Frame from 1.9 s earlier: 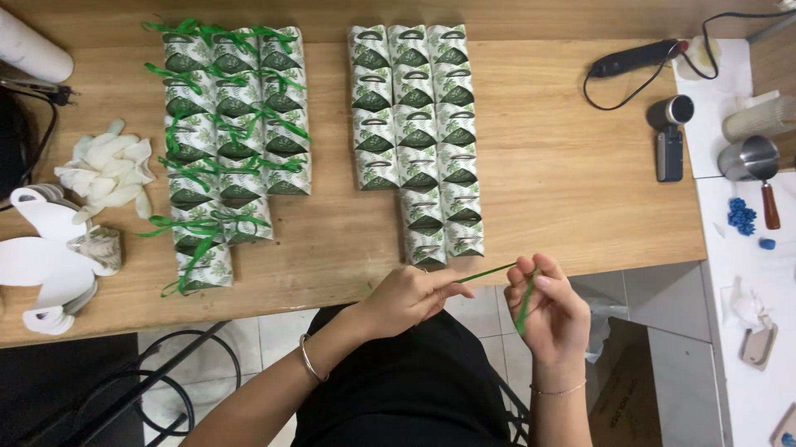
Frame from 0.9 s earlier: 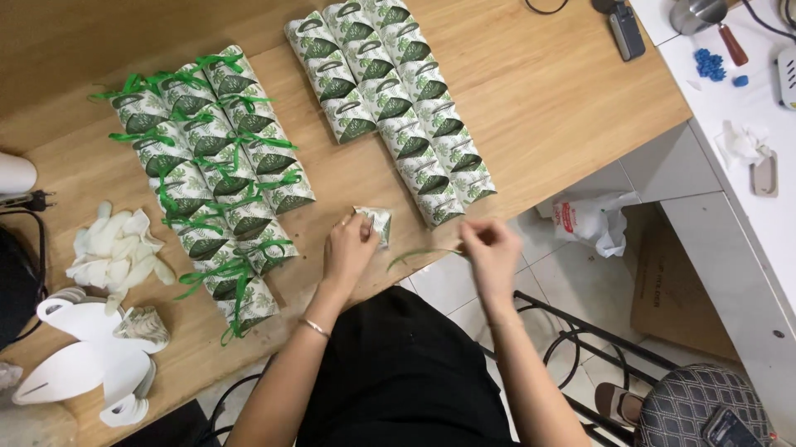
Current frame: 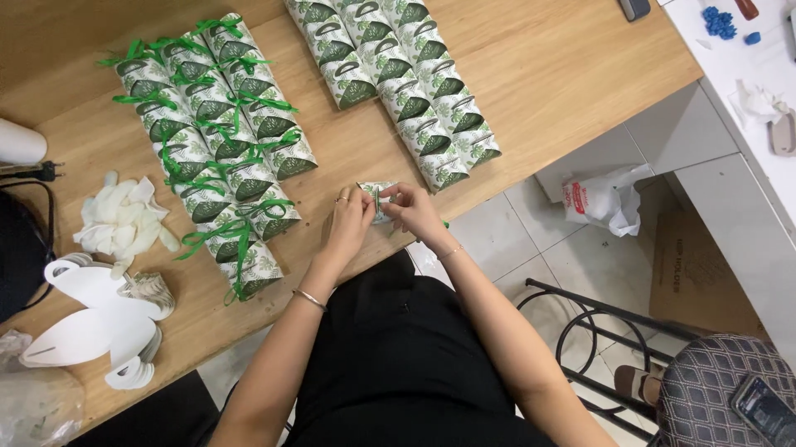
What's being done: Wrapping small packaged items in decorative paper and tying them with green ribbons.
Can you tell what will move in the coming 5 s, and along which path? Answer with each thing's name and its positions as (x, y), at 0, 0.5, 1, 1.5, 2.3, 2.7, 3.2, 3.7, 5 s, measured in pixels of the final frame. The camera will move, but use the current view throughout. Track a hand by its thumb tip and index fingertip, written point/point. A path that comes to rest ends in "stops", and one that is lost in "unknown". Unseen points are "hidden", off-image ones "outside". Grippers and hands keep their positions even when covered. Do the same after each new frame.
green ribbon: (388, 204) (384, 208) (378, 208) (374, 191) (385, 180) (395, 167) (386, 155) (376, 180) (379, 192)
left hand: (372, 204)/(366, 202) (353, 196)/(340, 184) (343, 202)/(340, 200) (319, 183)/(321, 192) (374, 182)/(373, 146) (373, 174)/(377, 170) (378, 171)/(381, 165) (377, 176)/(374, 168) (296, 176)/(287, 171)
right hand: (384, 206)/(381, 200) (395, 218)/(396, 211) (406, 220)/(409, 212) (442, 191)/(433, 190) (419, 158)/(410, 160) (412, 157)/(403, 160) (392, 171)/(389, 171) (388, 178)/(386, 163) (491, 195)/(483, 196)

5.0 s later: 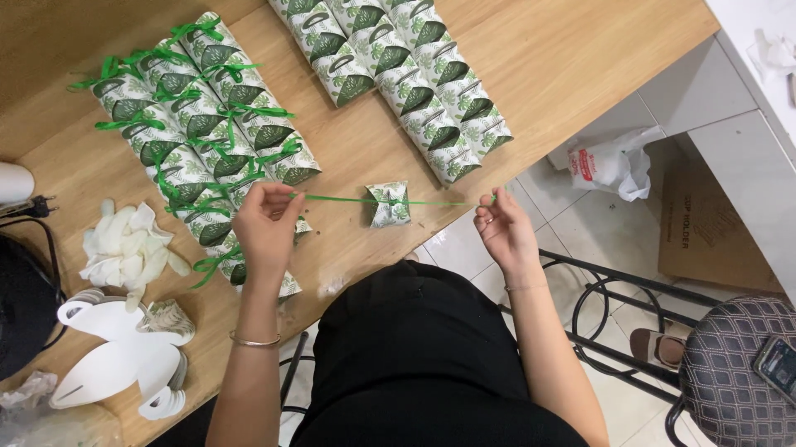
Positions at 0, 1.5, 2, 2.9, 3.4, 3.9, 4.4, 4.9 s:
leaf-patterned gift box: (388, 204) (388, 204) (388, 204) (388, 204) (388, 204) (388, 204) (404, 213) (409, 216)
green ribbon: (388, 202) (389, 211) (397, 209) (400, 204) (397, 218) (406, 208) (398, 210) (401, 219)
left hand: (301, 196)/(290, 192) (373, 208)/(374, 220) (383, 202)/(389, 198) (403, 213)/(396, 186) (391, 205)/(390, 203) (403, 207)/(399, 203) (386, 204)/(389, 212) (394, 211)/(399, 215)
right hand: (504, 193)/(495, 194) (414, 204)/(411, 211) (417, 196)/(406, 196) (407, 206)/(403, 200) (402, 215)/(402, 198) (408, 208)/(410, 204) (519, 168)/(549, 142) (406, 218)/(407, 221)

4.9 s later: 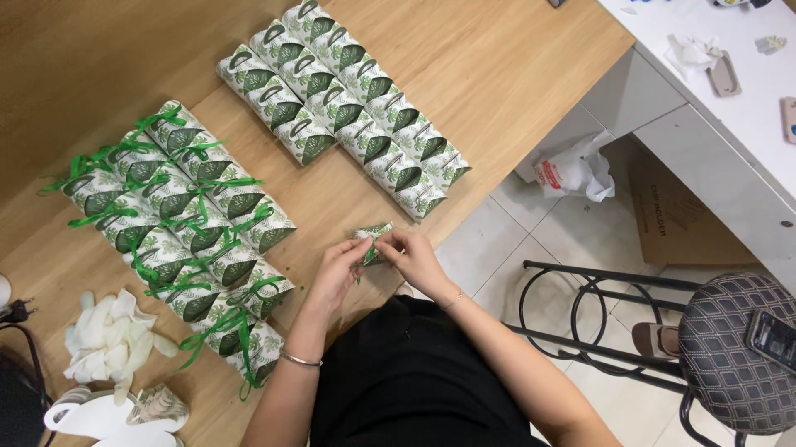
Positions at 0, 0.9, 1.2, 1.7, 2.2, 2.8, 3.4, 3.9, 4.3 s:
leaf-patterned gift box: (374, 243) (375, 246) (367, 248) (302, 257) (290, 257) (286, 243) (280, 220) stops
leaf-patterned gift box: (306, 139) (306, 139) (306, 139) (306, 139) (306, 139) (306, 139) (306, 139) (306, 139) (323, 160)
green ribbon: (372, 247) (377, 246) (374, 251) (303, 253) (296, 256) (289, 242) (278, 218) stops
green ribbon: hidden hidden hidden hidden hidden hidden outside outside (426, 249)
left hand: (366, 240)/(372, 243) (378, 259)/(366, 228) (367, 256)/(364, 244) (297, 270)/(303, 249) (291, 271)/(301, 242) (345, 213)/(321, 179) outside outside outside
right hand: (378, 245)/(380, 248) (443, 211)/(461, 186) (466, 209)/(462, 198) (430, 254)/(427, 246) (429, 270)/(425, 263) (435, 268)/(432, 261) outside outside (431, 244)/(428, 244)

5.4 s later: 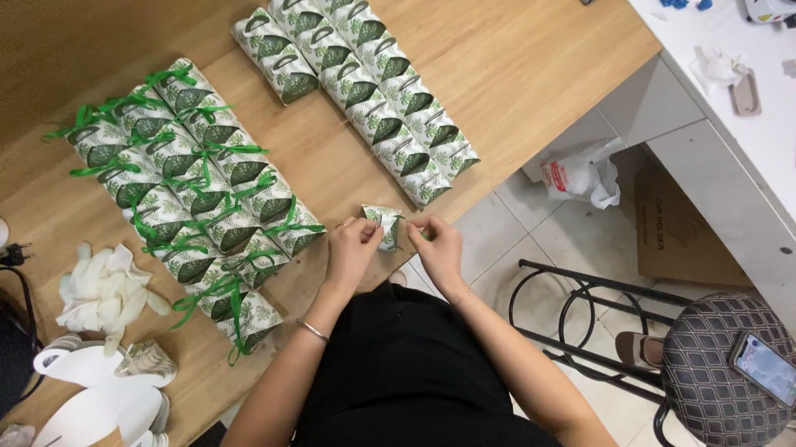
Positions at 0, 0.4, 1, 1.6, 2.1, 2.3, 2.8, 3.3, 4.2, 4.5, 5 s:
leaf-patterned gift box: (382, 226) (385, 230) (392, 240) stops
green ribbon: (409, 227) (399, 255) (397, 235) (394, 232) (405, 212) (397, 219) (391, 236) (390, 232) (388, 236) (387, 230) (394, 237)
left hand: (382, 229)/(376, 228) (381, 240)/(384, 225) (351, 220)/(350, 224) (366, 219)/(342, 197) (389, 226)/(393, 215) (396, 235)/(390, 210) (386, 230)/(389, 226) (388, 233)/(385, 228) (370, 226)/(374, 234) (322, 218)/(318, 222) (326, 239)/(321, 245)
right hand: (411, 225)/(414, 226) (393, 241)/(387, 239) (425, 239)/(421, 236) (429, 238)/(420, 228) (413, 217)/(405, 220) (405, 227)/(400, 227) (400, 240)/(393, 220) (394, 236)/(394, 233) (407, 237)/(412, 242) (456, 237)/(463, 237) (473, 229)/(485, 233)

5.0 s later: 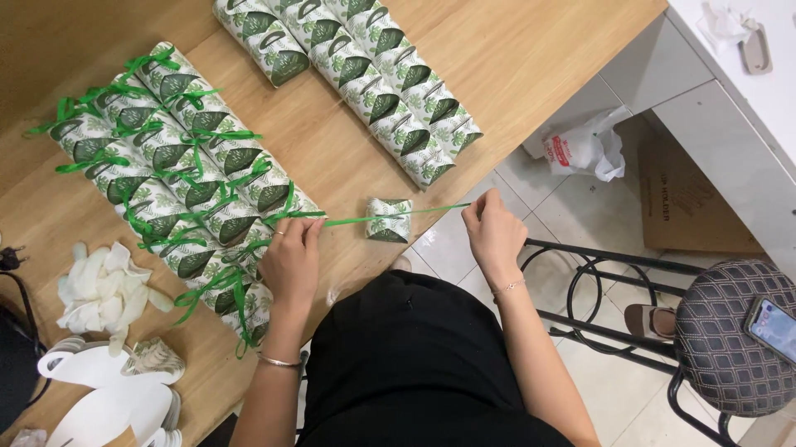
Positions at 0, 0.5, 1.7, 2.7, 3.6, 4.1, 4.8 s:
green ribbon: (389, 216) (387, 215) (385, 223) (383, 218) (383, 231) (387, 220) (386, 218)
left hand: (318, 221)/(314, 227) (382, 225)/(373, 207) (367, 214)/(381, 210) (386, 225)/(378, 211) (379, 222)/(376, 220) (386, 219)/(381, 214) (379, 216)/(384, 221)
right hand: (471, 205)/(483, 208) (401, 228)/(401, 204) (407, 211)/(392, 208) (392, 213)/(390, 208) (402, 229)/(383, 214) (393, 218)/(393, 216) (393, 223)/(393, 221)

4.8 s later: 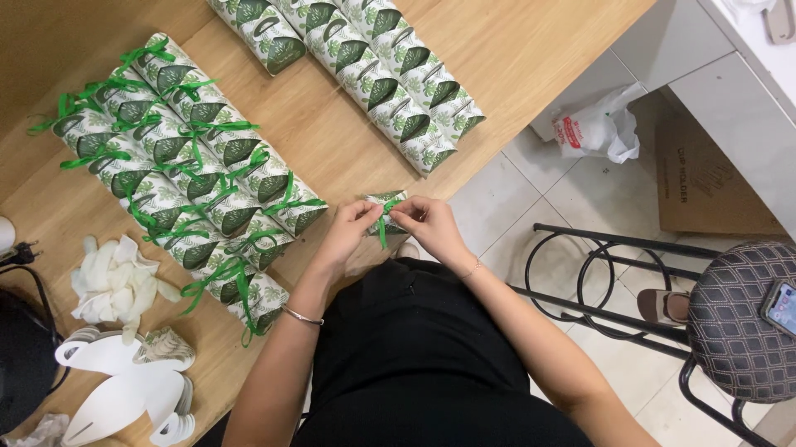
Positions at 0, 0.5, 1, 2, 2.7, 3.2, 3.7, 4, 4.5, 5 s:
leaf-patterned gift box: (388, 212) (388, 212) (388, 212) (387, 217) (299, 284) (309, 284) hidden hidden hidden hidden
green ribbon: (387, 210) (387, 214) (389, 212) (389, 216) (309, 276) (317, 280) hidden hidden hidden hidden
left hand: (380, 208)/(385, 213) (381, 212)/(387, 216) (382, 211)/(389, 214) (381, 226)/(365, 206) (324, 288)/(296, 267) (310, 295)/(300, 274) unknown
right hand: (394, 215)/(394, 213) (397, 218)/(396, 216) (396, 218)/(395, 216) (419, 216)/(421, 206) (402, 243)/(391, 233) (433, 264)/(427, 262) (430, 261)/(426, 256) (460, 157)/(458, 148) outside outside

